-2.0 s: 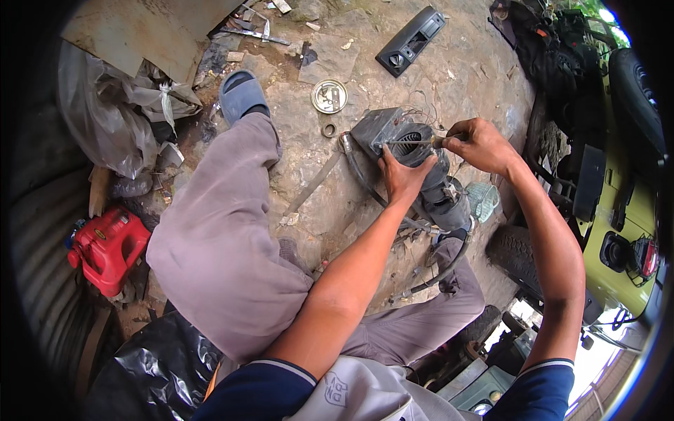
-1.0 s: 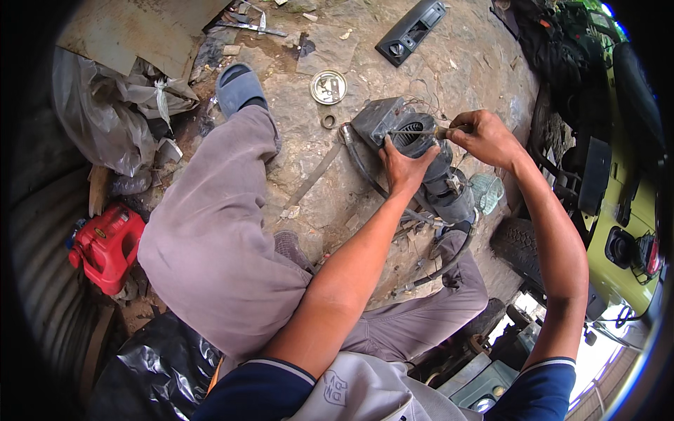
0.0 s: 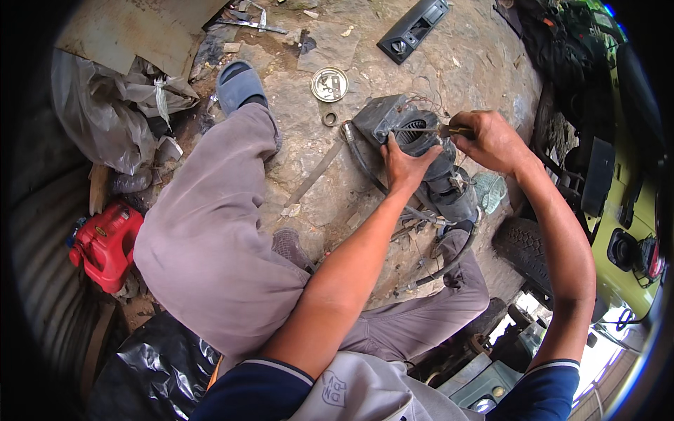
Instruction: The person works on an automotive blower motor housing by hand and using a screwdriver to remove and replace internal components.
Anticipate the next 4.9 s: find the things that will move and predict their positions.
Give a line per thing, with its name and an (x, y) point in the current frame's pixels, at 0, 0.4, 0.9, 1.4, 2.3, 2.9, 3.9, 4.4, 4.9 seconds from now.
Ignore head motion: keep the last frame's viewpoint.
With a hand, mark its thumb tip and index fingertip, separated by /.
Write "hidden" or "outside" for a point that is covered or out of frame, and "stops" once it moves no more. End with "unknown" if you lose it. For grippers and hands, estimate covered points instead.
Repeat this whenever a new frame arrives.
screwdriver with black and yellow handle: (438, 131) (440, 131) (439, 133) (435, 131) (423, 126) (431, 128) (431, 130) (428, 125) (435, 123)
right hand: (462, 140)/(457, 130) (461, 142)/(458, 131) (460, 141)/(458, 131) (453, 134)/(453, 127) (432, 108)/(440, 113) (446, 127)/(459, 119) (441, 126)/(457, 119) (444, 117)/(458, 111) (444, 117)/(455, 104)

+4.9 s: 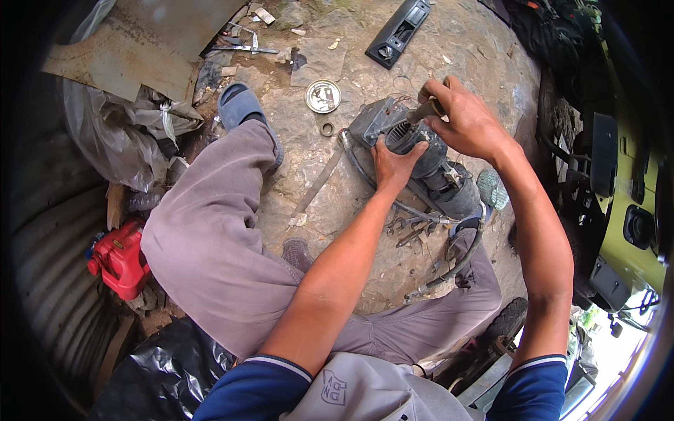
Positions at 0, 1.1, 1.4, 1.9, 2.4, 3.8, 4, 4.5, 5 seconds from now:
screwdriver with black and yellow handle: (413, 117) (416, 116) (416, 116) (426, 103) (421, 118) (426, 110) (421, 115) (421, 117) (427, 111)
right hand: (419, 109)/(431, 95) (426, 116)/(439, 98) (424, 114)/(444, 99) (420, 107)/(437, 88) (433, 100)/(441, 103) (429, 105)/(444, 97) (428, 104)/(439, 95) (427, 106)/(444, 102) (426, 108)/(438, 96)

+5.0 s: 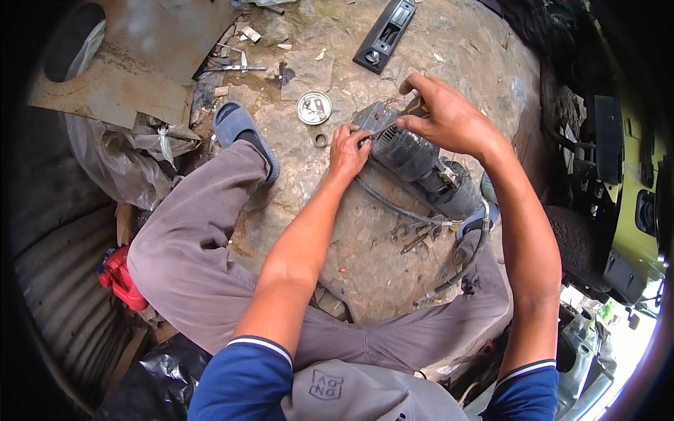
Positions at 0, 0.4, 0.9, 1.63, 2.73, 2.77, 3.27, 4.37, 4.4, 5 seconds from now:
screwdriver with black and yellow handle: (404, 114) (401, 122) (400, 115) (415, 140) (412, 104) (412, 104) (407, 112) (413, 119) (412, 121) (446, 132)
black blower motor housing with hose: (416, 162) (416, 163) (417, 162) (412, 161) (418, 158) (418, 158) (418, 158) (440, 187) (443, 188) (420, 181)
left hand: (368, 144)/(369, 132) (367, 145)/(368, 134) (370, 143)/(370, 133) (369, 142)/(367, 135) (327, 120)/(322, 124) (316, 117)/(311, 123) (307, 113)/(297, 117) (383, 137)/(365, 137) (387, 138)/(365, 137) (399, 155)/(366, 143)
right hand: (401, 111)/(416, 96) (402, 105)/(419, 98) (402, 106)/(412, 94) (440, 151)/(449, 141) (441, 130)/(435, 127) (440, 130)/(434, 128) (436, 139)/(433, 134) (429, 149)/(429, 145) (428, 149)/(428, 145) (469, 124)/(478, 134)

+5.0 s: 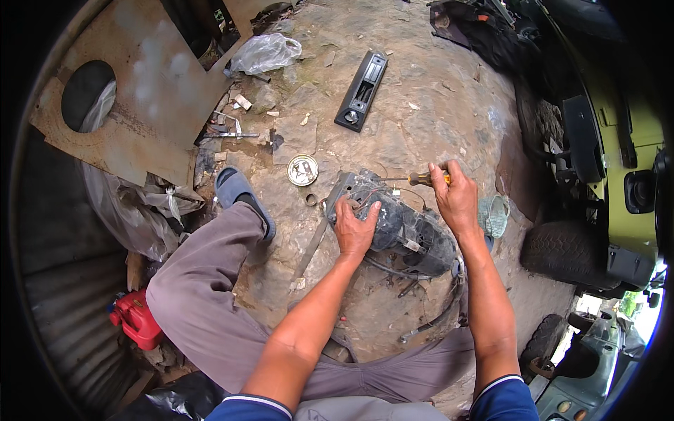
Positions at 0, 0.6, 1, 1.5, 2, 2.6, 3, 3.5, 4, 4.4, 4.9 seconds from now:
screwdriver with black and yellow handle: (413, 179) (393, 174) (393, 175) (393, 175) (387, 175) (384, 175) (380, 173) (378, 159) (372, 164) (372, 159) (375, 166)
black blower motor housing with hose: (396, 226) (386, 221) (385, 222) (384, 222) (383, 222) (382, 223) (382, 224) (383, 223) (396, 226) stops
right hand: (432, 168)/(443, 174) (410, 162)/(424, 168) (410, 164)/(425, 169) (410, 164)/(425, 170) (400, 172)/(413, 168) (394, 179)/(410, 167) (392, 175)/(404, 157) (381, 158)/(391, 146) (365, 152)/(382, 144) (367, 156)/(384, 144) (371, 163)/(389, 147)

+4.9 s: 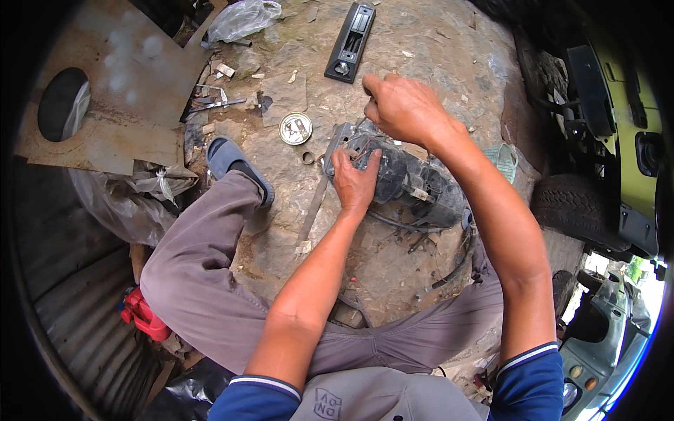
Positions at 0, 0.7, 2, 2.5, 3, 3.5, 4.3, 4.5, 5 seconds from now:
screwdriver with black and yellow handle: (369, 113) (371, 109) (374, 109) (376, 117) (374, 120) (371, 121) (418, 122) (411, 116) (377, 126)
left hand: (379, 153)/(344, 148) (380, 153)/(344, 146) (378, 152)/(345, 147) (377, 151)/(349, 148) (377, 152)/(343, 146) (376, 152)/(348, 149) (373, 153)/(348, 148) (359, 157)/(341, 152) (319, 131)/(316, 136)
right hand: (364, 109)/(382, 91) (369, 97)/(378, 85) (374, 106)/(382, 86) (375, 111)/(383, 88) (389, 109)/(389, 94) (366, 110)/(383, 91) (451, 133)/(447, 127) (435, 144)/(430, 141) (392, 154)/(397, 149)

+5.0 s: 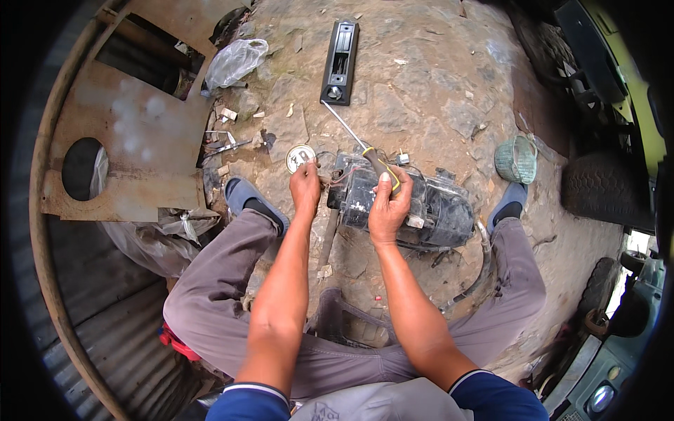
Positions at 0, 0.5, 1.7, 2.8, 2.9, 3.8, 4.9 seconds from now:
screwdriver with black and yellow handle: (366, 149) (363, 147) (359, 154) (471, 179) (458, 180) (439, 173) (416, 174)
left hand: (319, 161)/(319, 165) (349, 162)/(350, 158) (301, 164)/(295, 162) (360, 165)/(339, 163) (358, 165)/(340, 164) unknown
right hand: (386, 176)/(392, 169) (384, 172)/(391, 165) (377, 181)/(385, 173) (481, 177)/(491, 182) (464, 178)/(477, 182) (447, 169)/(463, 171) (416, 175)/(433, 168)

